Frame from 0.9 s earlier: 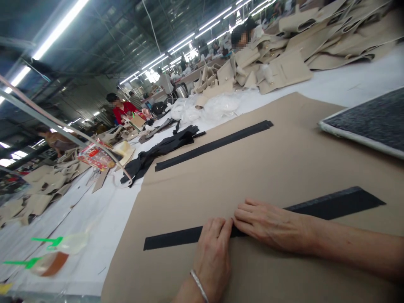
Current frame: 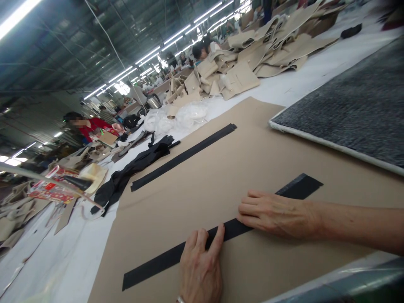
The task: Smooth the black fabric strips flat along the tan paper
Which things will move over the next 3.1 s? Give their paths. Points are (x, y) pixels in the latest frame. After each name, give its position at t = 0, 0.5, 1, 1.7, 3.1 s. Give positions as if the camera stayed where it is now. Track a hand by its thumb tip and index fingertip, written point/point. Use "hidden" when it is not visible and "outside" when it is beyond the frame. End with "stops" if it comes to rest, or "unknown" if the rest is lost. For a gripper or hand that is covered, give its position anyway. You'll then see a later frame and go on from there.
black fabric strip: (227, 230) (229, 229) (235, 228) (224, 234) (242, 227)
left hand: (208, 250)/(222, 223) (209, 245)/(225, 225) (216, 241)/(231, 221) (262, 221)/(274, 203) (288, 211)/(301, 192)
right hand: (250, 221)/(249, 225) (265, 215)/(261, 220) (290, 206)/(281, 211) (304, 198)/(298, 203) (358, 186)/(334, 189)

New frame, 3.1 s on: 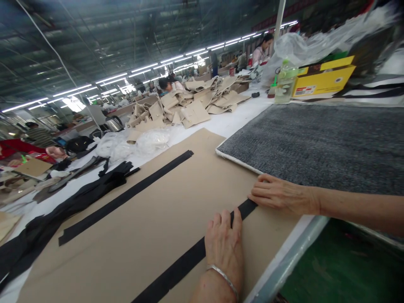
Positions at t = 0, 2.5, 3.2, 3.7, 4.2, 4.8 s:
black fabric strip: (193, 257) outside outside outside outside outside
left hand: (229, 228)/(236, 209) (187, 279)/(187, 245) (184, 259)/(192, 260) (185, 256)/(193, 262) outside/(229, 291) outside/(223, 275)
right hand: (262, 200)/(253, 203) (180, 276)/(188, 269) (185, 259)/(199, 266) (194, 266)/(207, 275) (225, 280)/(242, 289) (223, 255)/(221, 262)

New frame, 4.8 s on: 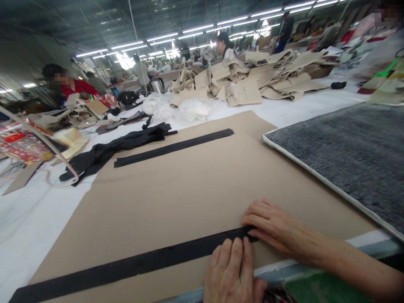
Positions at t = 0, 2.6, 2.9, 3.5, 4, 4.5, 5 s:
black fabric strip: (148, 262) (141, 265) (155, 262) (166, 262) (185, 256) (189, 254) (191, 254)
left hand: (262, 274)/(248, 241) (172, 265)/(181, 248) (236, 255)/(240, 240) (216, 251)/(227, 235) (228, 250)/(235, 233) (228, 247)/(238, 231) (228, 247)/(241, 229)

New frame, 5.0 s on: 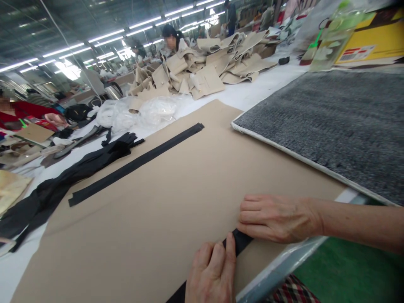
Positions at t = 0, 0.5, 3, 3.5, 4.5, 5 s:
black fabric strip: (179, 295) (180, 295) (163, 286) (170, 214) (155, 164) (169, 148)
left hand: (221, 261)/(230, 234) (228, 258)/(235, 231) outside (43, 257)/(49, 256) (80, 191)/(69, 188) unknown

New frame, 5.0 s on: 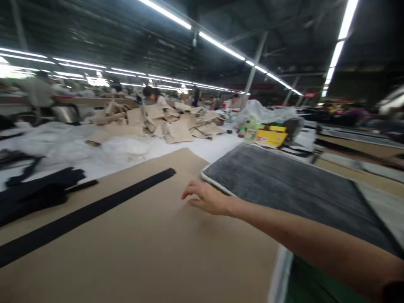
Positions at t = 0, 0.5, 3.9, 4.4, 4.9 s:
black fabric strip: (374, 215) (374, 215) outside (167, 291) outside
right hand: (195, 201)/(187, 200) outside unknown

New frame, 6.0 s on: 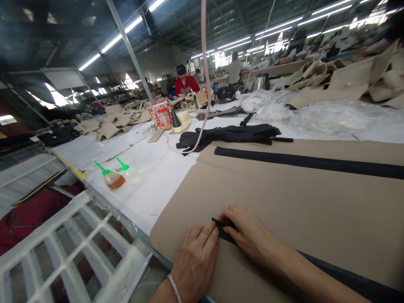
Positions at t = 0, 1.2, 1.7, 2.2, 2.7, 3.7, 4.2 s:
black fabric strip: (335, 273) (328, 271) (323, 269) (351, 278) (363, 283) outside outside
left hand: (212, 244)/(221, 230) (208, 242)/(218, 229) (206, 241)/(216, 229) (208, 237)/(218, 234) (216, 234)/(231, 226) (220, 233)/(242, 228) (255, 256)/(275, 247)
right hand: (229, 227)/(221, 226) (230, 236)/(220, 232) (230, 234)/(214, 227) (242, 235)/(234, 237) (249, 241)/(243, 242) (291, 260)/(280, 261) (302, 265)/(294, 267)

